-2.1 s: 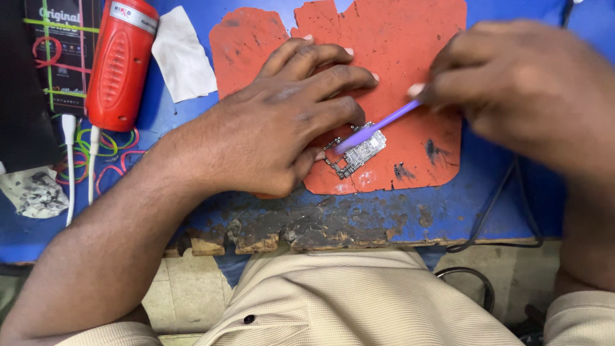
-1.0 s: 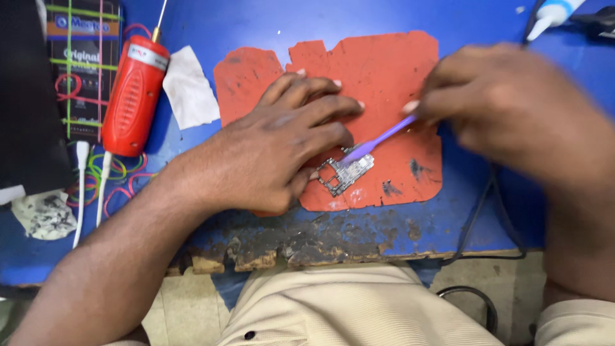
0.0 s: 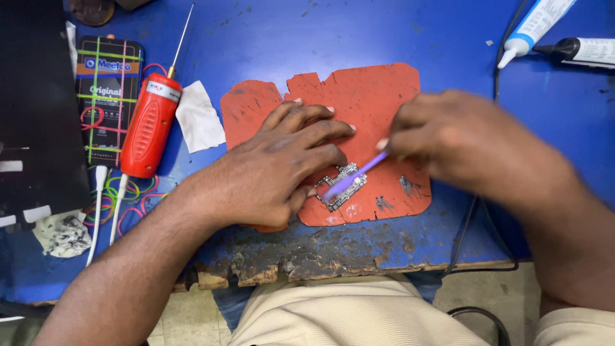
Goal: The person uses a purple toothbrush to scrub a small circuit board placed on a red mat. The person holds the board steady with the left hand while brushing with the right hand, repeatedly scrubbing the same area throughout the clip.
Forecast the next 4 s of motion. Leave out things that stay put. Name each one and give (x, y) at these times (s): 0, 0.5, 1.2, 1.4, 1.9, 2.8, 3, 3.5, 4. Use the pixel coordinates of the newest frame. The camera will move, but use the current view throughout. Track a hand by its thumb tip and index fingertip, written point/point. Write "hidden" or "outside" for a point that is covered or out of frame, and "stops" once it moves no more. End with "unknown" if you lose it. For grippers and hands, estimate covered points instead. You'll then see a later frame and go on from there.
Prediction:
purple toothbrush: (389, 152) (407, 143) (406, 148) (390, 164) (396, 139) (408, 133) (381, 155) (401, 134) (387, 151)
right hand: (423, 163)/(404, 153) (434, 143)/(403, 144) (434, 152)/(408, 149) (426, 174)/(405, 164) (423, 145)/(405, 142) (436, 132)/(411, 135) (417, 162)/(391, 150) (429, 139)/(405, 138) (420, 156)/(397, 149)

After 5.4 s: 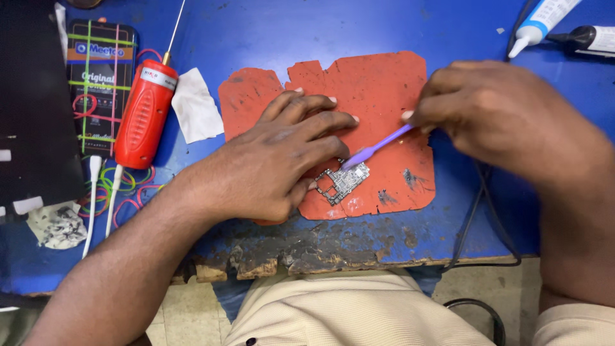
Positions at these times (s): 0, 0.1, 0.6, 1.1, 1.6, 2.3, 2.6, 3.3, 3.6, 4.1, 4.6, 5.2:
purple toothbrush: (410, 126) (391, 141) (404, 145) (400, 155) (397, 158) (404, 135) (407, 129) (416, 125) (421, 128) (399, 154) (415, 139) (398, 140)
right hand: (439, 130)/(408, 129) (429, 140)/(401, 133) (438, 145)/(402, 144) (443, 160)/(412, 153) (439, 164)/(411, 158) (431, 128)/(402, 131) (429, 128)/(401, 130) (437, 121)/(415, 124) (445, 125)/(416, 124) (451, 154)/(413, 146) (444, 130)/(414, 136) (426, 136)/(400, 135)

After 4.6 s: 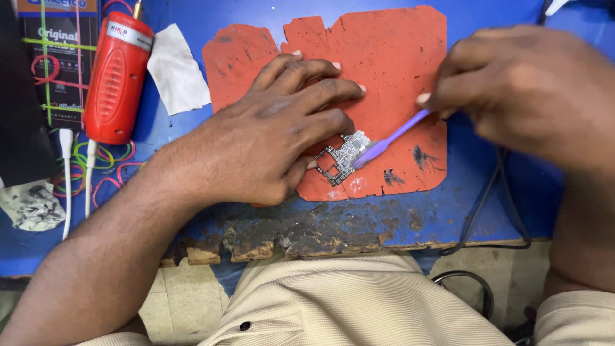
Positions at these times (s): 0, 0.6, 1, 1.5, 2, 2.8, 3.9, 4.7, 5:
purple toothbrush: (429, 111) (411, 112) (424, 99) (383, 107) (322, 108) (296, 100) (299, 110) (290, 98) (290, 93)
left hand: (300, 160)/(345, 127) (304, 161)/(344, 129) (304, 163)/(343, 130) (343, 142)/(374, 83) (308, 119)/(333, 98) (301, 121)/(309, 115) (320, 122)/(320, 119) (316, 117)/(316, 115) (317, 112)/(315, 111)
right hand: (462, 101)/(428, 107) (443, 108)/(412, 107) (447, 97)/(415, 96) (393, 109)/(383, 92) (441, 46)/(441, 15) (423, 62)/(406, 55) (415, 96)/(385, 89) stops

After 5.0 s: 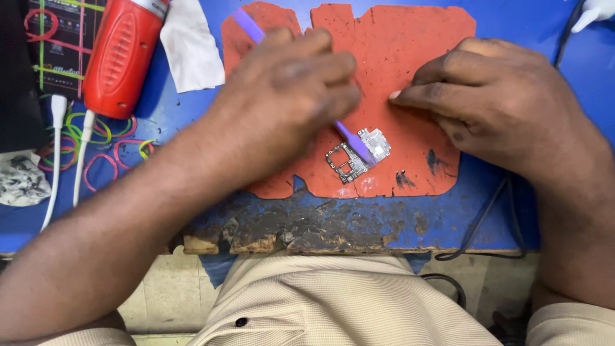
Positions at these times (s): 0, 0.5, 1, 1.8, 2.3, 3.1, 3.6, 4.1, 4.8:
purple toothbrush: (305, 88) (306, 74) (327, 83) (322, 102) (306, 89) (307, 92) (316, 106) (302, 84) (319, 109)
left hand: (332, 112)/(329, 110) (337, 107)/(332, 105) (345, 107)/(345, 105) (344, 121)/(344, 117) (343, 119)/(337, 115) (335, 121)/(337, 116) (337, 127)/(333, 127) (332, 115)/(323, 116) (343, 134)/(345, 127)
right hand: (431, 108)/(400, 99) (428, 105)/(402, 97) (427, 107)/(400, 98) (432, 117)/(400, 99) (429, 109)/(401, 100) (422, 134)/(394, 114) (430, 139)/(394, 113) (435, 147)/(392, 118) (432, 153)/(390, 121)

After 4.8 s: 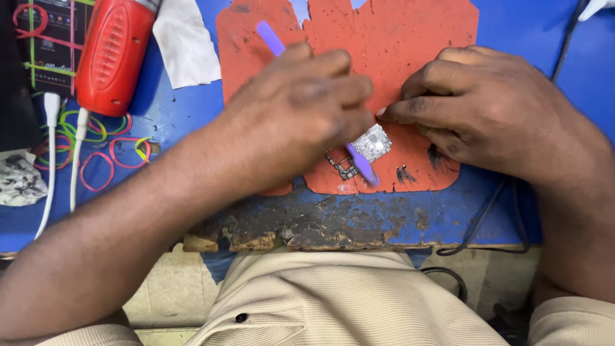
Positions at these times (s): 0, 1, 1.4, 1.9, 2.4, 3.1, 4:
purple toothbrush: (318, 104) (317, 100) (302, 78) (320, 98) (309, 73) (330, 89) (330, 100)
left hand: (343, 129)/(346, 122) (345, 126)/(353, 117) (343, 110)/(331, 109) (350, 112)/(348, 108) (348, 104)/(338, 100) (347, 100)/(341, 99) (353, 124)/(349, 117)
right hand: (435, 148)/(393, 115) (434, 148)/(392, 115) (432, 141)/(392, 114) (431, 141)/(391, 112) (432, 142)/(391, 113) (427, 136)/(393, 112) (428, 132)/(397, 111)

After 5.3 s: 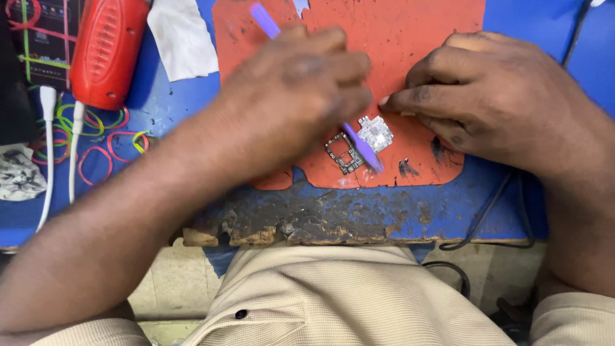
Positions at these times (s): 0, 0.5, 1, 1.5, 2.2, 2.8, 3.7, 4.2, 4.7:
purple toothbrush: (317, 88) (312, 88) (305, 79) (316, 97) (305, 80) (309, 88) (317, 96) (308, 79) (324, 91)
left hand: (349, 112)/(350, 109) (340, 115)/(341, 110) (341, 112)/(328, 112) (337, 123)/(341, 114) (333, 110)/(329, 103) (333, 112)/(332, 110) (349, 117)/(349, 109) (344, 105)/(329, 106) (341, 117)/(351, 109)

